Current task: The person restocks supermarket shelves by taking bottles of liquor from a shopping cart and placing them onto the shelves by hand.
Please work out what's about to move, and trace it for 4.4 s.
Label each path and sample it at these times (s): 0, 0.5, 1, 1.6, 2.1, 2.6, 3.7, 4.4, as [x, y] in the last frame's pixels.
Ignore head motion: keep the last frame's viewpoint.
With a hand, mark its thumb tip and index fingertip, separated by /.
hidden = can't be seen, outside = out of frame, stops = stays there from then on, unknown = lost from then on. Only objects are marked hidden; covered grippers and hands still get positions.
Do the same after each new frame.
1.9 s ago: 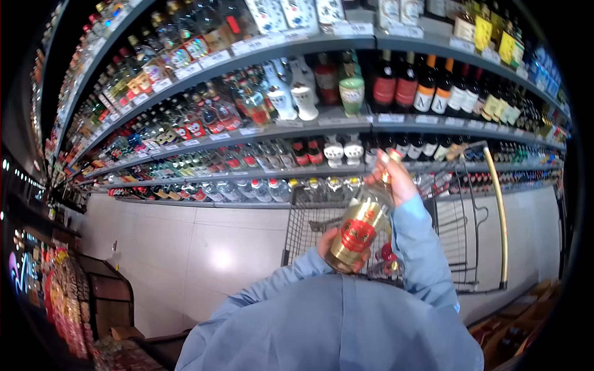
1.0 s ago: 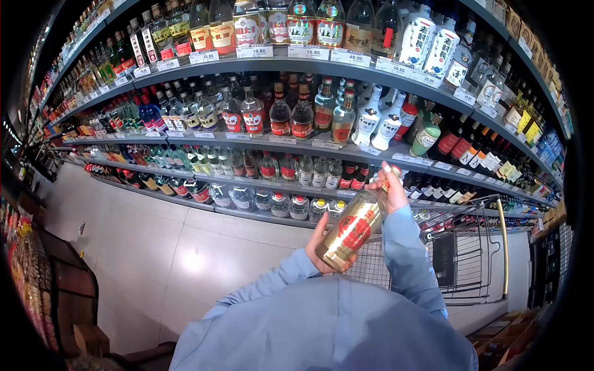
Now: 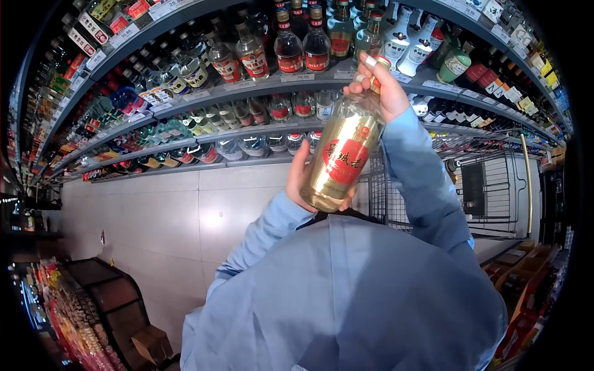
liquor bottle with gold and red label: [346, 147] [363, 99] [380, 93] [361, 63] [347, 55] [340, 52] stops
left hand: [299, 139]/[356, 153] [336, 82]/[375, 106] [377, 88]/[387, 98] [340, 64]/[353, 64] [330, 49]/[346, 48] [331, 53]/[342, 53] [338, 62]/[342, 62] [339, 60]/[335, 58]
right hand: [365, 54]/[365, 69] [393, 16]/[396, 32] [408, 26]/[410, 38] [369, 34]/[377, 37] [340, 32]/[347, 33] [328, 23]/[329, 18] [335, 19]/[338, 9] [372, 21]/[370, 12]

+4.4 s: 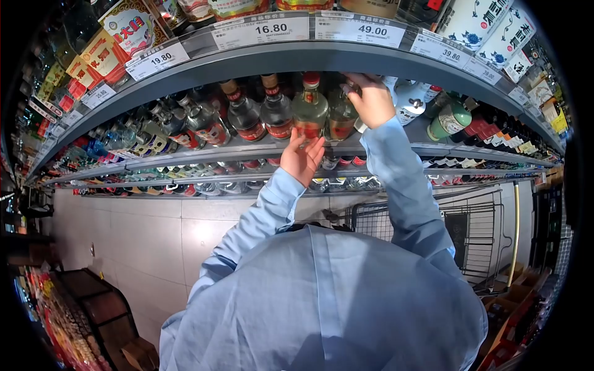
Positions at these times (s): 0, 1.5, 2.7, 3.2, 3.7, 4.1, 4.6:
clear bottle with white label and gold cap: hidden [422, 277] [422, 277] [424, 275] [417, 272] [434, 284] [427, 287]
left hand: [301, 136]/[299, 127] [263, 200]/[276, 195] [347, 277]/[353, 276] [400, 273]/[400, 270] [401, 271]/[401, 270] [417, 280]/[419, 259] [427, 307]/[430, 284]
right hand: [345, 87]/[344, 72] [364, 204]/[363, 195] [371, 293]/[370, 287] [438, 270]/[444, 264] [428, 272]/[432, 268] [458, 284]/[458, 280] [472, 250]/[467, 245]

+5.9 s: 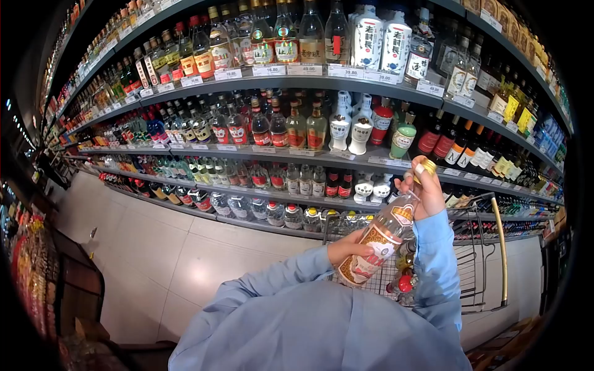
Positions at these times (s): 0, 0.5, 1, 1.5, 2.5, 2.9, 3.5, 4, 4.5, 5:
clear bottle with white label and gold cap: [381, 237] [374, 232] [313, 187] [214, 93] [232, 37] [236, 38] [240, 44] stops
left hand: [373, 251]/[389, 235] [362, 241]/[380, 236] [308, 206]/[330, 188] [202, 109]/[225, 92] [230, 64]/[220, 50] [233, 65]/[223, 51] [233, 71]/[229, 55] [235, 74]/[234, 58] stops
right hand: [416, 163]/[416, 162] [399, 163]/[400, 157] [335, 116]/[339, 113] [207, 32]/[212, 35] outside outside [218, 6]/[222, 6] [217, 16]/outside [223, 21]/[221, 1] [222, 17]/outside

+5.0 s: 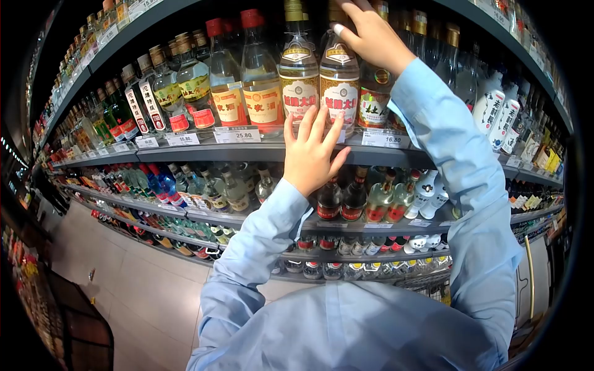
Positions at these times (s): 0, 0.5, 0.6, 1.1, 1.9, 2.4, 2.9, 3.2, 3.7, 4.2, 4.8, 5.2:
red ceramic liquor bottle: [451, 321] [451, 321] [451, 321] [451, 321] [451, 321] [451, 321] [451, 321] [451, 321] [451, 321] [451, 321] [451, 321] [473, 308]
wire shopping cart with yellow handle: [445, 292] [445, 292] [445, 292] [445, 292] [445, 292] [445, 292] [439, 308] [444, 308] [452, 302] [462, 298] [473, 296] [480, 293]
left hand: [345, 148]/[342, 115] [335, 154]/[326, 120] [331, 182]/[324, 149] [308, 310]/[311, 304] [389, 331]/[394, 326] [440, 339]/[442, 333] [401, 320]/[389, 312] [413, 319]/[395, 313] [419, 318]/[412, 314] [421, 316]/[413, 303] [427, 315]/[427, 297] [449, 311]/[451, 293]
right hand: [338, 26]/outside [350, 136]/[349, 118] [353, 179]/[353, 164] [373, 314]/[374, 310] [398, 344]/[400, 347] [440, 341]/[441, 334] [435, 341]/[436, 341] [432, 348]/[433, 348] [443, 340]/[443, 343] [456, 332]/[456, 335] [468, 329]/[468, 330] [486, 303]/[486, 298]

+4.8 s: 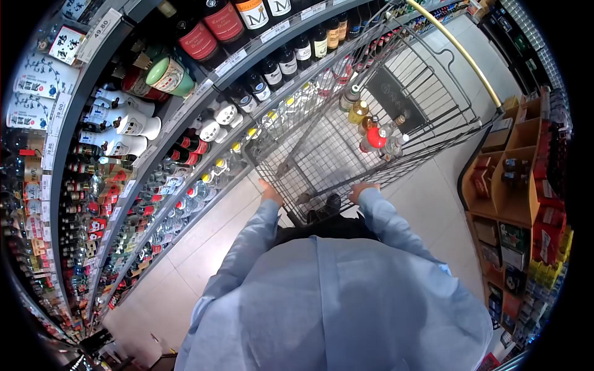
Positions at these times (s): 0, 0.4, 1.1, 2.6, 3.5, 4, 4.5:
red ceramic liquor bottle: [374, 138] [371, 139] [358, 142] [216, 118] [178, 93] [175, 95] [167, 95]
wire shopping cart with yellow handle: [355, 125] [359, 120] [351, 109] stops
left hand: [274, 198]/[258, 179] [289, 187]/[270, 167] [335, 176]/[320, 142] [146, 186]/[138, 152] [149, 129]/[144, 116] [149, 125]/[148, 113] [150, 128]/[151, 117]
right hand: [349, 191]/[356, 187] [380, 129]/[378, 121] [369, 133]/[372, 124] [107, 120]/[111, 118] [116, 109]/[113, 101] [114, 104]/[110, 95] [125, 100]/[119, 86]

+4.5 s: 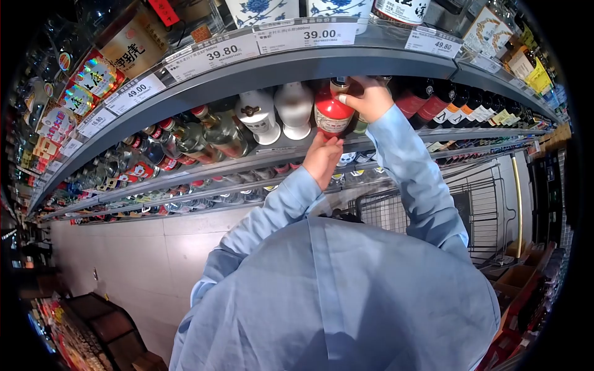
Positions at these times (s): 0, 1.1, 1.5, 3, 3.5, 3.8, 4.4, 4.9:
wire shopping cart with yellow handle: [441, 213] [441, 213] [441, 213] [426, 221] [431, 227] [432, 225] [426, 221] [426, 221]
left hand: [340, 147]/[329, 128] [336, 142]/[319, 125] [342, 141]/[319, 119] [317, 230]/[318, 228] [370, 254]/[371, 251] [402, 272]/[404, 269] [413, 260]/[415, 258] [422, 260]/[422, 256]
right hand: [342, 98]/[344, 75] [373, 119]/[396, 98] [365, 119]/[390, 97] [368, 234]/[360, 239] [395, 264]/[388, 271] [418, 277]/[416, 283] [445, 256]/[455, 244] [446, 256]/[446, 245]

